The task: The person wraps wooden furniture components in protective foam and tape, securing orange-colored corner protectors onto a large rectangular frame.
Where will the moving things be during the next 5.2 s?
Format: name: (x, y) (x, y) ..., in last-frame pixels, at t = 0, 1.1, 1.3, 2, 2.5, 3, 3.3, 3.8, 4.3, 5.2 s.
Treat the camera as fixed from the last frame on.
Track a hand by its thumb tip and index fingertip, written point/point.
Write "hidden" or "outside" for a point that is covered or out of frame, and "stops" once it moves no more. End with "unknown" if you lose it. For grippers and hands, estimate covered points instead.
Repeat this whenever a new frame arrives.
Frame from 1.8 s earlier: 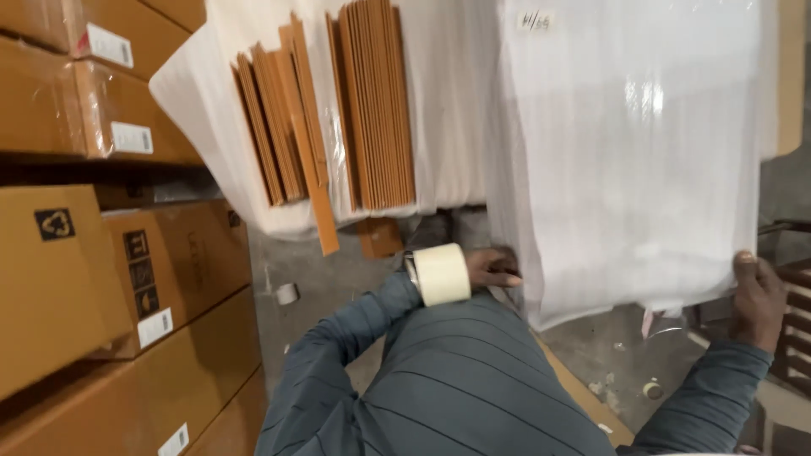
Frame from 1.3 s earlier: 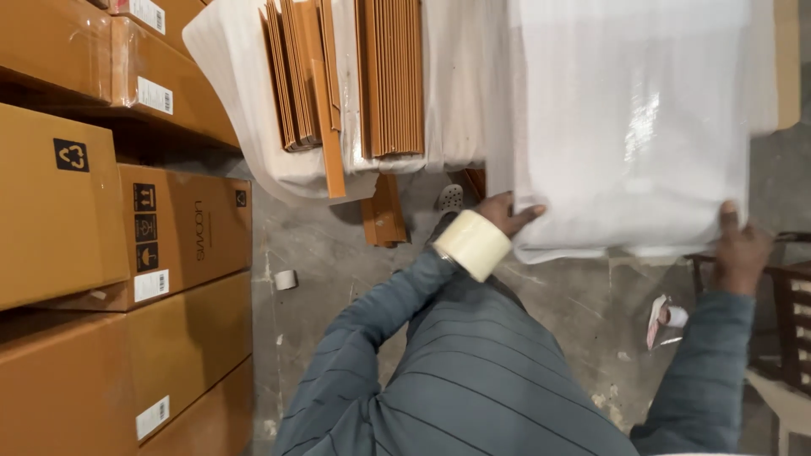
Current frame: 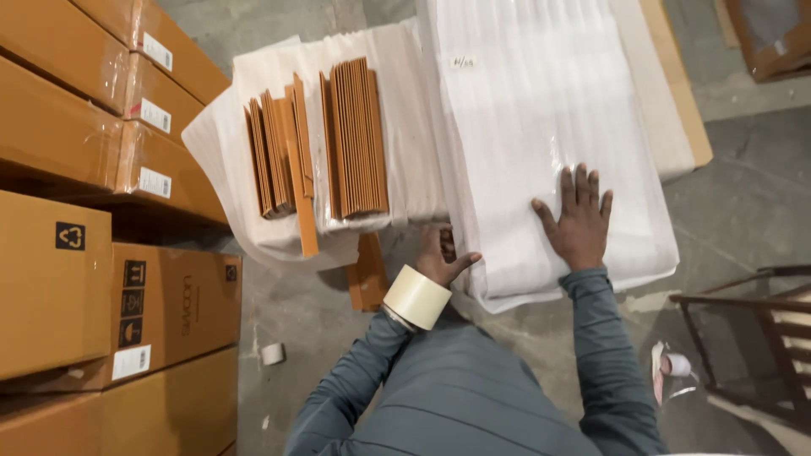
large foam-wrapped rectangular frame: (545, 120) (529, 77) stops
roll of clear packing tape: (417, 298) (409, 246) (403, 240) stops
left hand: (482, 256)/(455, 232) (479, 239)/(479, 204) (472, 235)/(478, 201) (467, 235)/(477, 203) stops
right hand: (535, 203)/(568, 169) (520, 100)/(512, 119) (500, 107)/(498, 127) (477, 119)/(481, 129) stops

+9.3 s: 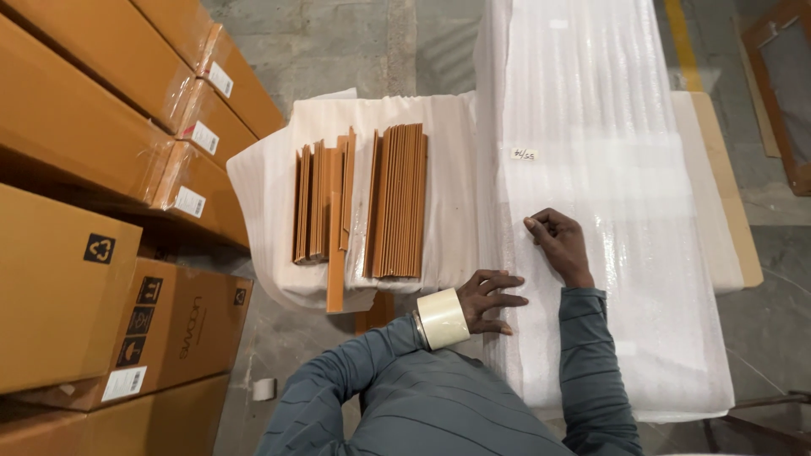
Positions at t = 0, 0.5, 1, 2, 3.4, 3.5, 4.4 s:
roll of clear packing tape: (442, 318) (428, 312) (381, 314) (373, 294) (372, 291) (372, 292) (381, 301)
left hand: (509, 339)/(523, 303) (497, 307)/(504, 279) (461, 260)/(461, 226) (417, 255)/(382, 222) (419, 255)/(384, 223) (418, 255)/(384, 223) (414, 250)/(386, 227)

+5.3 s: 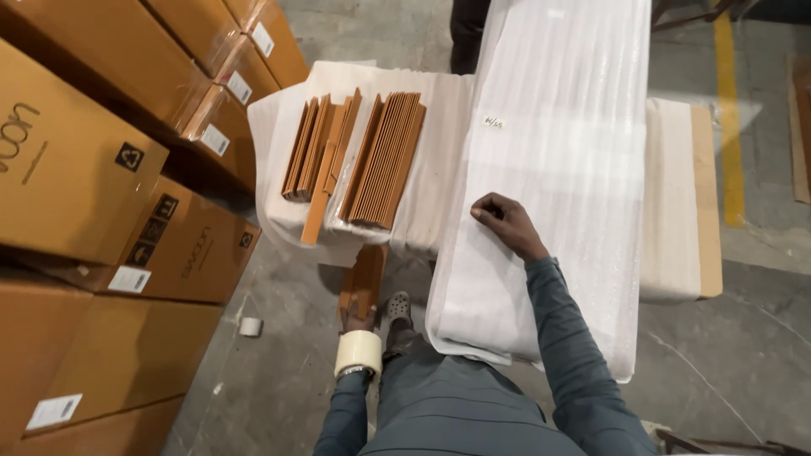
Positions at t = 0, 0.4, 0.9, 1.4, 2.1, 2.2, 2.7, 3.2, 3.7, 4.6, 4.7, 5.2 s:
roll of clear packing tape: (359, 353) (361, 360) (395, 314) (421, 261) (454, 221) (458, 222) (447, 287) (445, 303) (432, 322) (425, 314) (412, 325) (422, 345)
orange foam-lined corner protector: hidden hidden hidden (543, 179) (546, 183) (547, 183) (544, 236) (558, 253) (566, 263) stops
orange foam-lined corner protector: hidden hidden hidden (558, 135) (560, 140) (560, 140) (552, 189) (562, 201) stops
stack of orange foam-lined corner protectors: hidden hidden hidden (576, 91) (576, 98) (577, 99) (558, 146) (557, 142) (555, 155) stops
left hand: (376, 306)/(353, 295) (379, 300)/(356, 289) (445, 245)/(420, 217) (492, 204)/(460, 163) (527, 180)/(505, 122) (531, 172)/(507, 120) (523, 233)/(492, 181) (519, 258)/(491, 198) (499, 252)/(461, 208) (460, 316)/(467, 287) (451, 331)/(452, 295) (410, 401)/(416, 388)
right hand: (473, 211)/(475, 214) (495, 260)/(494, 258) (592, 226)/(592, 221) (619, 130)/(637, 119) (637, 123)/(627, 113) (629, 124)/(622, 117) (616, 167)/(611, 151) (645, 176)/(630, 155) (662, 262)/(646, 249) (441, 358)/(457, 304) (423, 369)/(442, 313) (434, 385)/(452, 325)

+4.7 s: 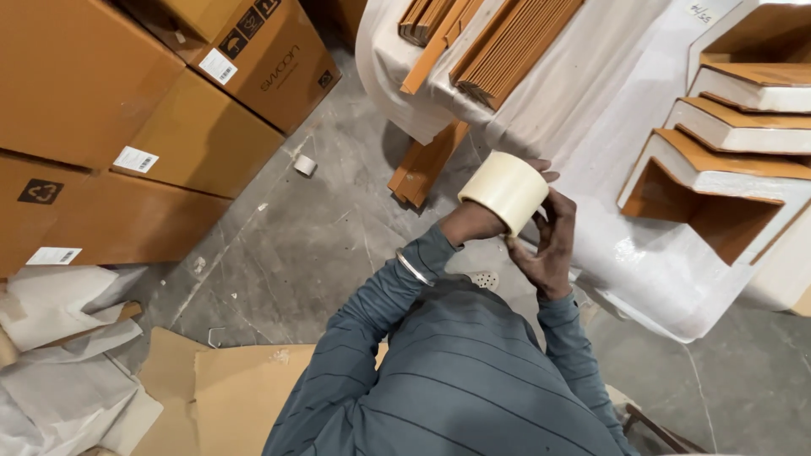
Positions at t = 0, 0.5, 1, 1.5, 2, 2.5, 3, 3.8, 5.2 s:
roll of clear packing tape: (506, 191) (511, 212) (498, 247) (542, 258) (589, 264) (587, 254) (579, 252) (528, 186) (437, 156)
left hand: (539, 215)/(562, 178) (477, 257)/(484, 250) (473, 214)/(488, 203) (514, 221)/(507, 220) (542, 231)/(536, 210) (554, 236)/(557, 229) (485, 173)/(487, 182) (538, 247)/(540, 237) (441, 172)/(453, 158)
right hand: (503, 234)/(548, 189) (510, 251)/(550, 206) (498, 286)/(539, 240) (541, 288)/(583, 246) (594, 299)/(640, 255) (597, 288)/(637, 241) (587, 277)/(593, 228) (517, 172)/(526, 182) (753, 209)/outside

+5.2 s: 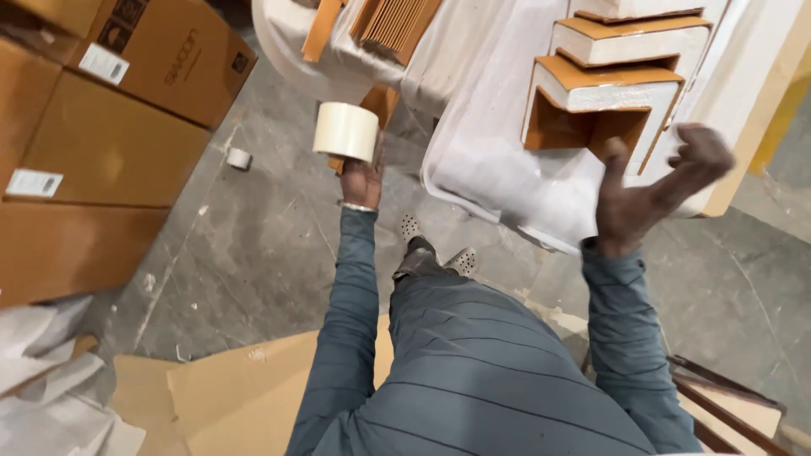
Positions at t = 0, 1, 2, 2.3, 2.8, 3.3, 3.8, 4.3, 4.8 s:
roll of clear packing tape: (346, 132) (360, 143) (375, 122) (437, 157) (438, 146) (689, 261) (674, 258) (698, 267) (730, 259)
orange foam-lined corner protector: (598, 111) (428, 172) (431, 163) (442, 196) (459, 192) (448, 174) stops
orange foam-lined corner protector: (630, 44) (630, 44) (630, 44) (630, 44) (630, 44) (630, 44) (599, 121) (547, 247) (602, 236)
left hand: (353, 148)/(364, 132) (357, 155)/(372, 145) (370, 144)/(385, 140) (411, 178)/(421, 172) (453, 194)/(434, 153) (538, 128)/(494, 86) (666, 140)/(604, 130) (592, 321)/(510, 299) (609, 248)/(588, 214)
right hand: (614, 138)/(679, 131) (442, 230)/(441, 196) (444, 215)/(428, 154) (444, 215)/(436, 158) (441, 155)/(425, 110) (673, 274)/(660, 256) (670, 268)/(651, 253) (692, 269)/(673, 255) (721, 252)/(699, 238)

